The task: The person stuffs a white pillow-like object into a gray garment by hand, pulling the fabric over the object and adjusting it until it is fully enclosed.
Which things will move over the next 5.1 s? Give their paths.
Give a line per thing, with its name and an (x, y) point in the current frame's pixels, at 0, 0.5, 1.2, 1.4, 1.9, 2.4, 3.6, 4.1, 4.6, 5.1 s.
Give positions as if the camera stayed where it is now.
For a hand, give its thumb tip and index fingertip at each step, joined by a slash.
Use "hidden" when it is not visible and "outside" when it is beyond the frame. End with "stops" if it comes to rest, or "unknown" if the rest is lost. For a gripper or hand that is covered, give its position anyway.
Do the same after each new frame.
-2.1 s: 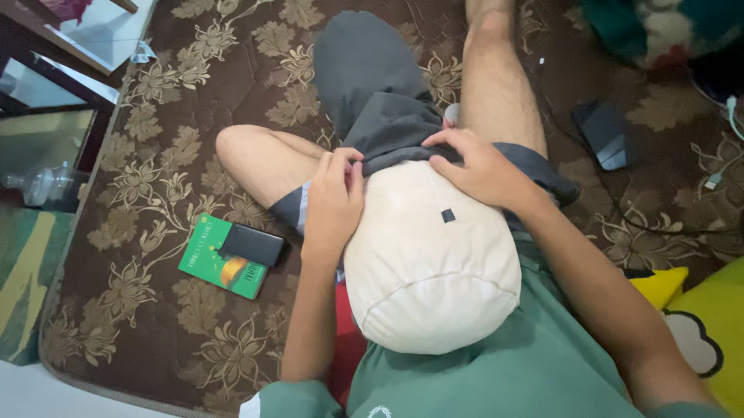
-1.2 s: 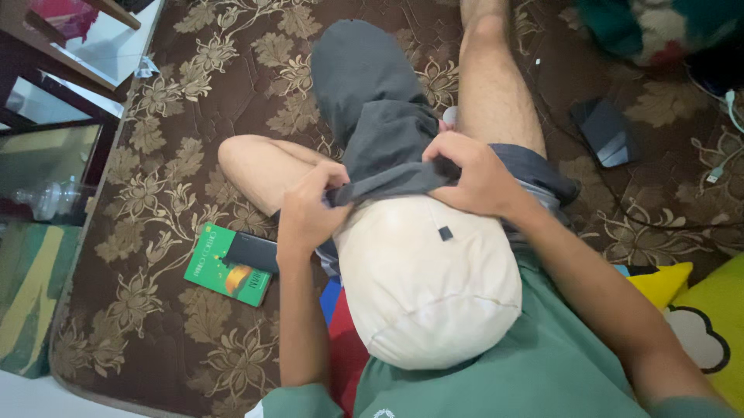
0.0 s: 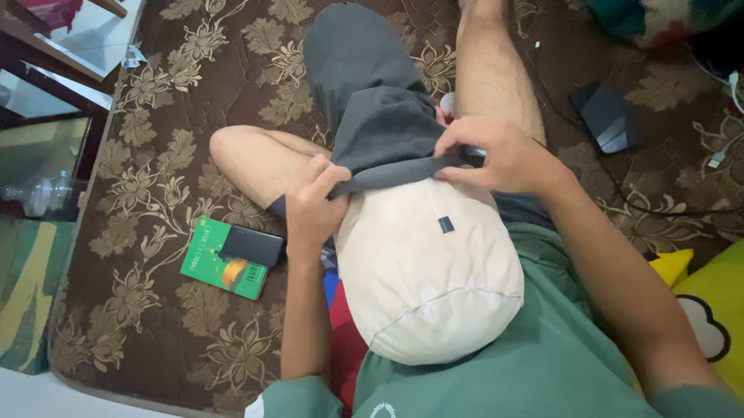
white bolster pillow: (429, 267) (413, 258) (403, 234) (401, 247) (398, 258) (404, 271) (312, 160) (313, 109) (309, 199) (371, 301)
gray fabric pillow cover: (374, 107) (377, 107) (381, 79) (384, 87) (381, 96) (378, 108) (379, 49) (459, 141) (375, 74) (381, 126)
left hand: (349, 188)/(345, 175) (330, 206)/(336, 179) (351, 168)/(338, 152) (343, 170)/(328, 156) (327, 200)/(323, 170) (321, 191)/(319, 180) (341, 202)/(326, 170) (328, 198)/(315, 168) (291, 173)/(285, 147) (329, 220)/(324, 205)
right hand: (445, 177)/(441, 155) (461, 161)/(464, 145) (453, 127)/(462, 113) (451, 142)/(472, 127) (458, 171)/(450, 142) (453, 170)/(467, 156) (444, 156)/(440, 137) (448, 160)/(462, 141) (436, 145)/(438, 163) (428, 229)/(429, 209)

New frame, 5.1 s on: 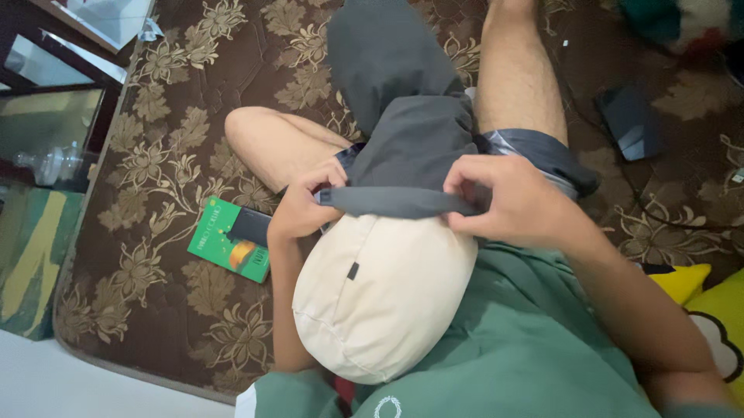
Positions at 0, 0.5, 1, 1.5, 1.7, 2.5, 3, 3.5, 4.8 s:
white bolster pillow: (384, 293) (380, 301) (374, 302) (373, 314) (369, 319) (383, 286) (373, 224) (385, 106) (364, 44)
gray fabric pillow cover: (405, 114) (406, 121) (403, 128) (404, 137) (401, 145) (409, 122) (398, 85) (378, 13) (519, 90)
left hand: (343, 208)/(339, 193) (327, 222)/(341, 201) (332, 204)/(331, 194) (328, 252)/(335, 222) (331, 251)/(332, 233) (338, 227)/(351, 198) (378, 215)/(382, 182) (315, 40)/(286, 22) (299, 101)/(314, 79)
right hand: (449, 224)/(450, 203) (453, 240)/(459, 218) (451, 270)/(442, 249) (442, 265)/(436, 231) (437, 282)/(436, 250) (466, 237)/(478, 219) (435, 206)/(433, 171) (472, 68)/(477, 37) (525, 51)/(524, 42)

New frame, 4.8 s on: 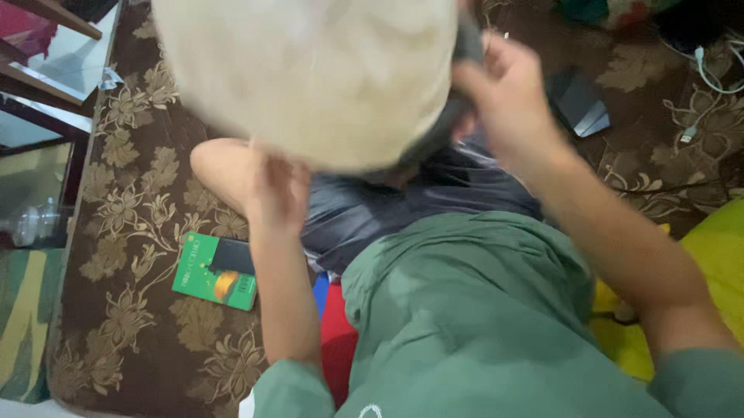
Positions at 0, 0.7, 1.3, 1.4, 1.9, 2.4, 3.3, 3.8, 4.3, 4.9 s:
white bolster pillow: (312, 79) (393, 79) (381, 75) (389, 75) (377, 85) (372, 81) (411, 90) (417, 157) (420, 189) (422, 216)
gray fabric pillow cover: (456, 104) (403, 186) (404, 181) (406, 184) (395, 194) (398, 188) (393, 200) (325, 83) (346, 91) (353, 106)
left hand: (259, 136)/(274, 114) (379, 151)/(327, 119) (362, 162)/(324, 131) (367, 152)/(322, 125) (337, 153)/(320, 135) (365, 162)/(320, 123) (346, 177)/(323, 143) (347, 163)/(308, 119) (363, 191)/(322, 142) (368, 224)/(346, 170)
right hand: (450, 71)/(449, 64) (442, 131)/(445, 95) (436, 127)/(446, 98) (446, 124)/(457, 92) (455, 113)/(448, 111) (435, 134)/(436, 107) (484, 82)/(453, 96) (463, 98)/(443, 94) (441, 132)/(426, 120) (434, 161)/(430, 127)

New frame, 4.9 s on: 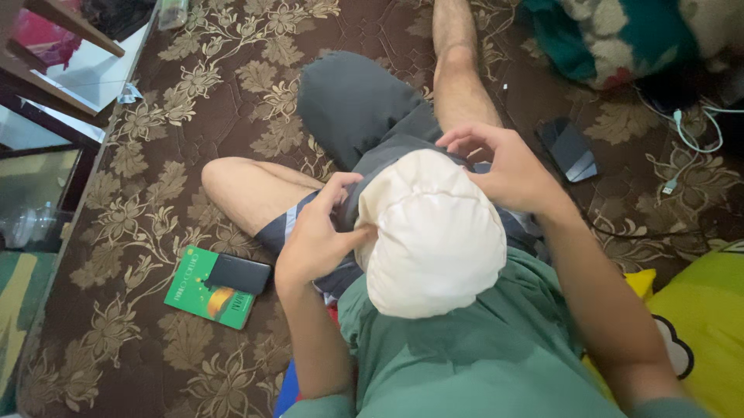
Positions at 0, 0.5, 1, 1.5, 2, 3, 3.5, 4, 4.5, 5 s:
white bolster pillow: (430, 232) (404, 215) (399, 258) (414, 251) (429, 299) (407, 321) (403, 286) (444, 206) (440, 203) (428, 196)
gray fabric pillow cover: (372, 122) (367, 113) (381, 129) (375, 129) (389, 150) (394, 161) (391, 151) (385, 132) (387, 126) (391, 127)
left hand: (377, 236)/(360, 182) (346, 185)/(326, 161) (349, 238)/(356, 187) (348, 208)/(358, 180) (366, 251)/(374, 217) (358, 237)/(348, 230) (358, 236)/(348, 222) (411, 230)/(393, 172) (379, 177)/(365, 159) (417, 200)/(381, 158)
right hand: (445, 180)/(443, 148) (458, 161)/(440, 149) (444, 170)/(434, 175) (445, 168)/(447, 143) (465, 233)/(446, 203) (461, 270)/(458, 243) (427, 265)/(442, 230) (491, 142)/(503, 147) (457, 203)/(479, 151) (448, 154)/(480, 148)

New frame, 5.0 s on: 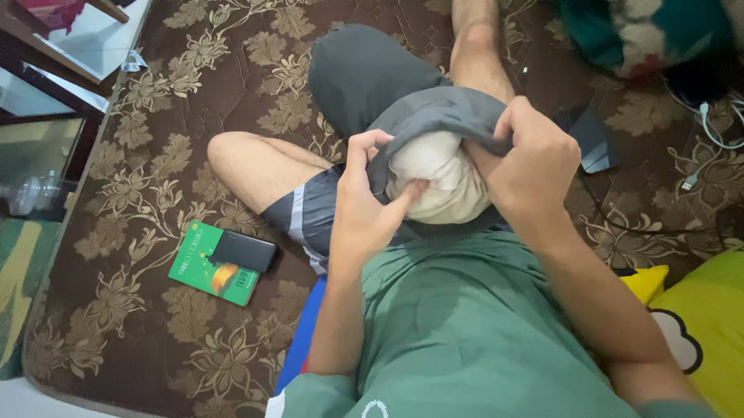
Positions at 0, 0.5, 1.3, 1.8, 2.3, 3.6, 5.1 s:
white bolster pillow: (439, 180) (448, 159) (440, 154) (424, 125) (428, 124) (427, 115) (454, 133)
gray fabric pillow cover: (405, 107) (402, 100) (395, 92) (371, 95) (358, 95) (380, 92) (391, 122)
left hand: (428, 183)/(393, 138) (401, 152)/(375, 148) (368, 173)/(346, 147) (390, 176)/(337, 133) (377, 174)/(376, 176) (393, 163)/(366, 157) (375, 163)/(309, 122)
right hand: (462, 138)/(497, 131) (499, 148)/(520, 116) (537, 96)/(529, 97) (433, 154)/(486, 101) (472, 173)/(493, 95) (443, 196)/(416, 167) (508, 140)/(520, 91)

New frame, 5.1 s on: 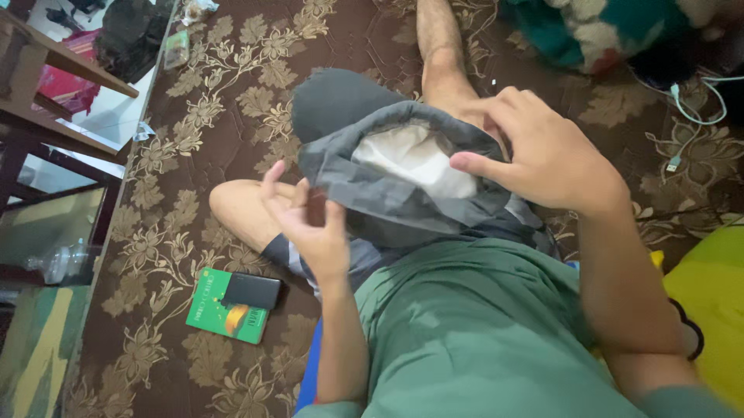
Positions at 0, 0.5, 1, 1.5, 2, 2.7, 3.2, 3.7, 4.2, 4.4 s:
white bolster pillow: (413, 158) (419, 176) (428, 181) (432, 194) (429, 198) (441, 208) (441, 202) hidden hidden hidden
gray fabric pillow cover: (355, 157) (377, 153) (375, 146) (378, 156) (376, 159) (385, 161) (382, 160) (394, 144) (382, 153) (379, 151)
left hand: (347, 195)/(282, 167) (332, 220)/(268, 215) (349, 245)/(313, 190) (371, 213)/(347, 198) (403, 230)/(387, 206) (390, 225)/(370, 217) (374, 252)/(361, 202) (426, 243)/(385, 190) (393, 188)/(386, 159) (398, 186)/(399, 165)
right hand: (462, 158)/(465, 113) (496, 122)/(531, 101) (503, 116)/(521, 93) (473, 153)/(486, 129) (414, 233)/(415, 212) (465, 224)/(455, 185) (497, 171)/(491, 159) (435, 201)/(424, 160) (438, 183)/(428, 149) (422, 226)/(405, 162)

